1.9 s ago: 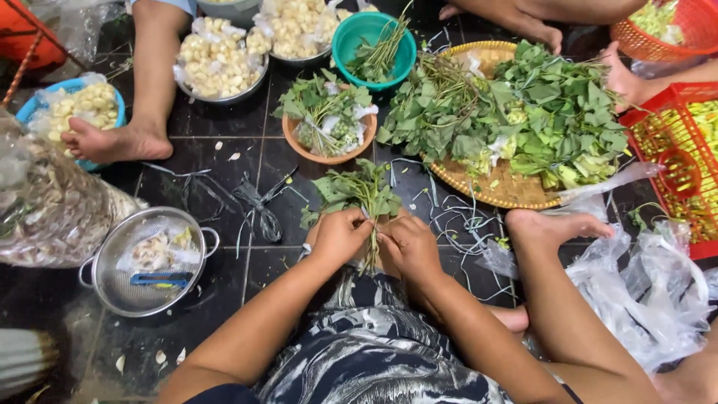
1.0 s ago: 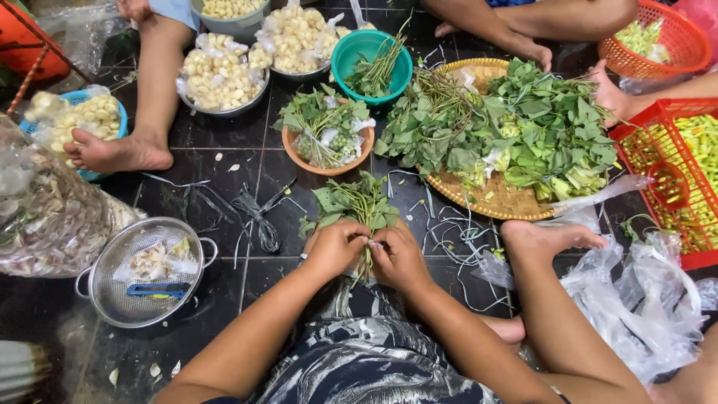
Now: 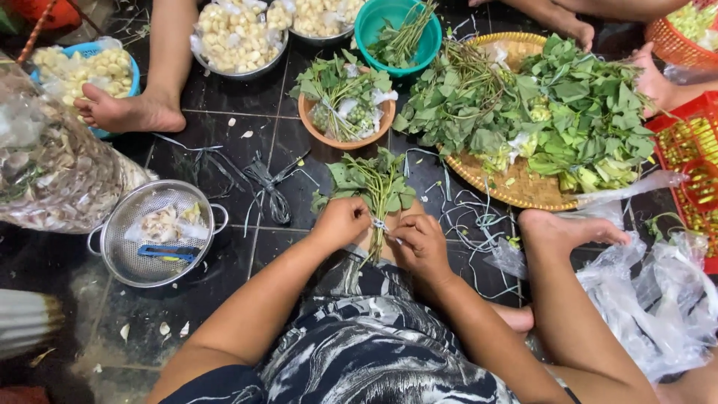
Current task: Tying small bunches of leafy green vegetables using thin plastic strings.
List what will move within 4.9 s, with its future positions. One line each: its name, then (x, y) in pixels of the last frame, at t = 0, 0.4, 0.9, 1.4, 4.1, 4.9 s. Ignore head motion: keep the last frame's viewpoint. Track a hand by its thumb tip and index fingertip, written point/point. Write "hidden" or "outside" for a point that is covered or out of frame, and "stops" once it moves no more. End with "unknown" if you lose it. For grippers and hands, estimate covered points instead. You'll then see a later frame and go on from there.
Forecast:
bunch of leafy greens: (374, 193) (369, 190) (339, 72) (329, 81) stops
thin plastic string: (378, 224) (389, 238) (361, 170) (337, 108) stops
left hand: (367, 220)/(365, 219) (388, 219)/(366, 208) (335, 98)/(324, 85) (442, 194)/(431, 177) unknown
right hand: (391, 237)/(390, 236) (402, 242)/(395, 232) (432, 250)/(429, 245) (479, 206)/(490, 205) (473, 105)/(481, 97) (517, 114)/(533, 121)

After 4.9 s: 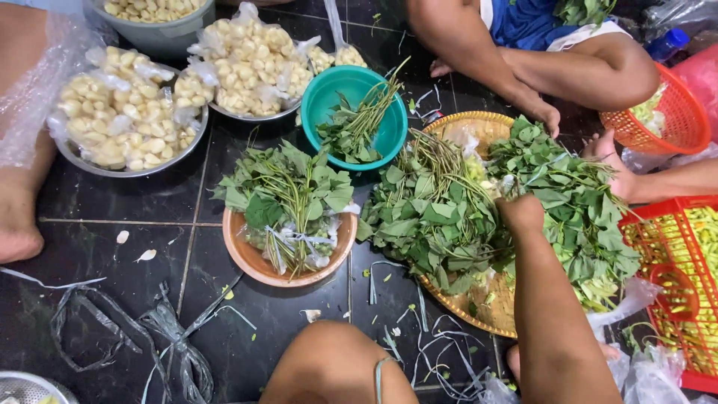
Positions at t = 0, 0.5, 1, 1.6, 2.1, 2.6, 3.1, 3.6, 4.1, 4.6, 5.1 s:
bunch of leafy greens: hidden (481, 214) (496, 213) (484, 392) outside outside outside (442, 296) (309, 345) (329, 345) (323, 364)
thin plastic string: (379, 376) (379, 376) (379, 376) (379, 376) (379, 376) (379, 376) (308, 321) (325, 333) (290, 336) (345, 302) (361, 295)
right hand: (498, 206)/(513, 213) (486, 183)/(489, 172) (505, 168)/(510, 166) (510, 334)/(508, 342) outside outside outside/(519, 400) (418, 352)/(421, 345) outside (358, 397)/(367, 368) (370, 379)/(365, 351)

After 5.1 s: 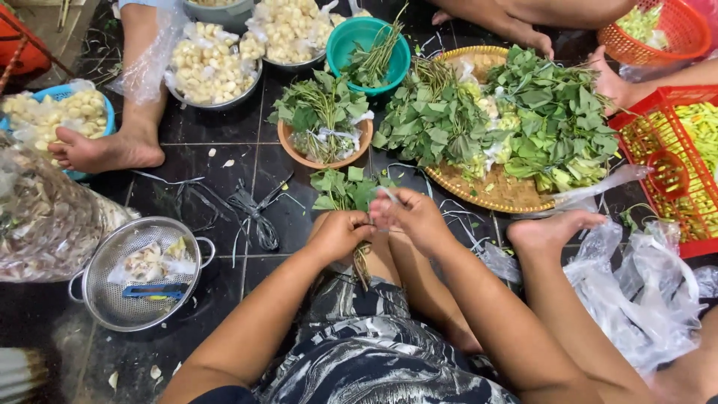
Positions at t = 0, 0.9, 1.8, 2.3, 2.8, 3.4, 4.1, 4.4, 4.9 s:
thin plastic string: (384, 198) (368, 256) (357, 247) (345, 244) (340, 243) (366, 222) (359, 221) (373, 248) (365, 245)
left hand: (372, 234)/(368, 232) (366, 233)/(367, 231) (367, 240)/(363, 240) (362, 235)/(359, 237) (354, 229)/(353, 226) (363, 242)/(363, 242) (355, 240)/(359, 220) (355, 239)/(351, 215) (337, 231)/(334, 218)
right hand: (382, 202)/(379, 194) (369, 236)/(376, 234) (379, 237)/(389, 237) (387, 233)/(395, 230) (375, 255)/(382, 254) (380, 225)/(375, 216) (365, 249)/(367, 238) (362, 244)/(363, 241) (372, 249)/(375, 249)

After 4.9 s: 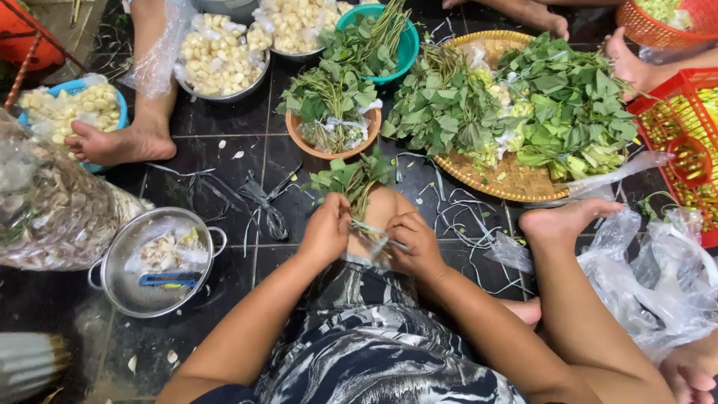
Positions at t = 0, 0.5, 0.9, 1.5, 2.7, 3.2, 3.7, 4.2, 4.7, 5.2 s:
bunch of leafy greens: (355, 186) (351, 188) (322, 74) (313, 99) stops
bunch of leafy greens: hidden hidden hidden (456, 107) (514, 74) (471, 118) (496, 100) (537, 201) (625, 259) (586, 269)
thin plastic string: (376, 235) (365, 245) (336, 132) (328, 132) stops
left hand: (347, 220)/(345, 207) (365, 220)/(344, 206) (333, 123)/(294, 101) (490, 219)/(485, 214) (493, 198)/(488, 200) (479, 184)/(477, 185) (481, 176)/(479, 180) (454, 174)/(452, 173) (457, 217)/(456, 220) (471, 212)/(470, 213)
right hand: (383, 239)/(385, 238) (381, 264)/(367, 251) (425, 240)/(419, 232) (464, 92)/(483, 77) (559, 39)/(564, 22) (480, 91)/(489, 84) (545, 29)/(567, 3) (570, 173)/(572, 141) (663, 243)/(678, 240) (643, 274)/(647, 276)

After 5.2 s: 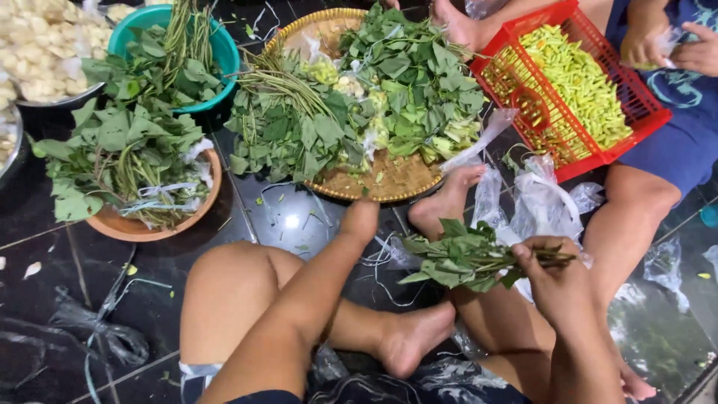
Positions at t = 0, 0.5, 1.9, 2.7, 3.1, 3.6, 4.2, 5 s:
bunch of leafy greens: (477, 258) (320, 157) (215, 288) (219, 289) (218, 286) (219, 298) (217, 283) (200, 287)
thin plastic string: hidden (264, 281) (265, 279) (251, 248) (270, 264) (247, 277) (255, 298) (249, 300)
left hand: (368, 211)/(368, 210) (247, 294)/(251, 293) (256, 318)/(250, 303) (248, 313)/(250, 308) (253, 330)/(255, 321) (245, 330)/(247, 331) (209, 328)/(216, 331) (238, 325)/(241, 321)
right hand: (521, 252)/(524, 251) (359, 219)/(369, 208) (270, 313)/(265, 310) (260, 349)/(251, 342) (261, 327)/(260, 323) (263, 342)/(254, 334) (268, 306)/(269, 305) (254, 333)/(247, 329)

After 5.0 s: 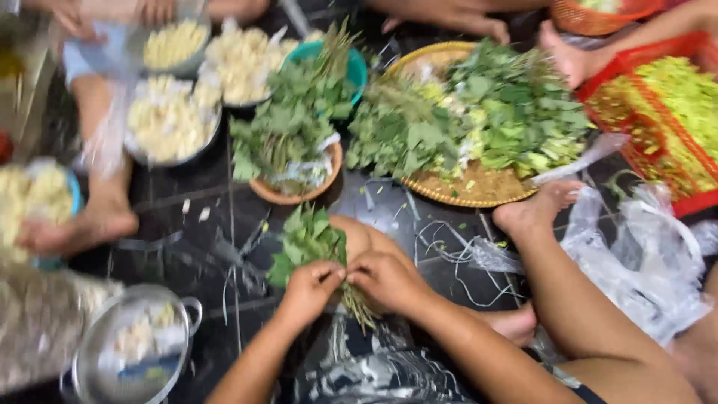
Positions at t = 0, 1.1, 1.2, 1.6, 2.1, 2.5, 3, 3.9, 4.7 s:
bunch of leafy greens: (314, 251) (312, 245) (313, 251) (317, 253) (317, 255) (316, 239) (276, 149) (258, 148) (258, 148)
bunch of leafy greens: hidden hidden hidden hidden hidden hidden hidden (402, 141) (590, 177)
thin plastic string: (344, 277) (346, 260) (342, 266) (343, 274) (347, 280) (335, 302) (312, 253) (276, 176) (276, 176)
left hand: (342, 276)/(344, 275) (340, 272)/(342, 266) (334, 262)/(341, 255) (340, 278)/(343, 276) (319, 273)/(318, 275) (322, 257)/(306, 248) (312, 174)/(275, 165) (432, 198)/(431, 197) (421, 220)/(422, 214)
right hand: (355, 280)/(351, 276) (352, 264)/(353, 261) (347, 270)/(346, 265) (352, 279)/(351, 274) (360, 288)/(359, 287) (358, 322)/(347, 312) (396, 311)/(392, 305) (390, 128)/(392, 93) (683, 139)/(686, 133)

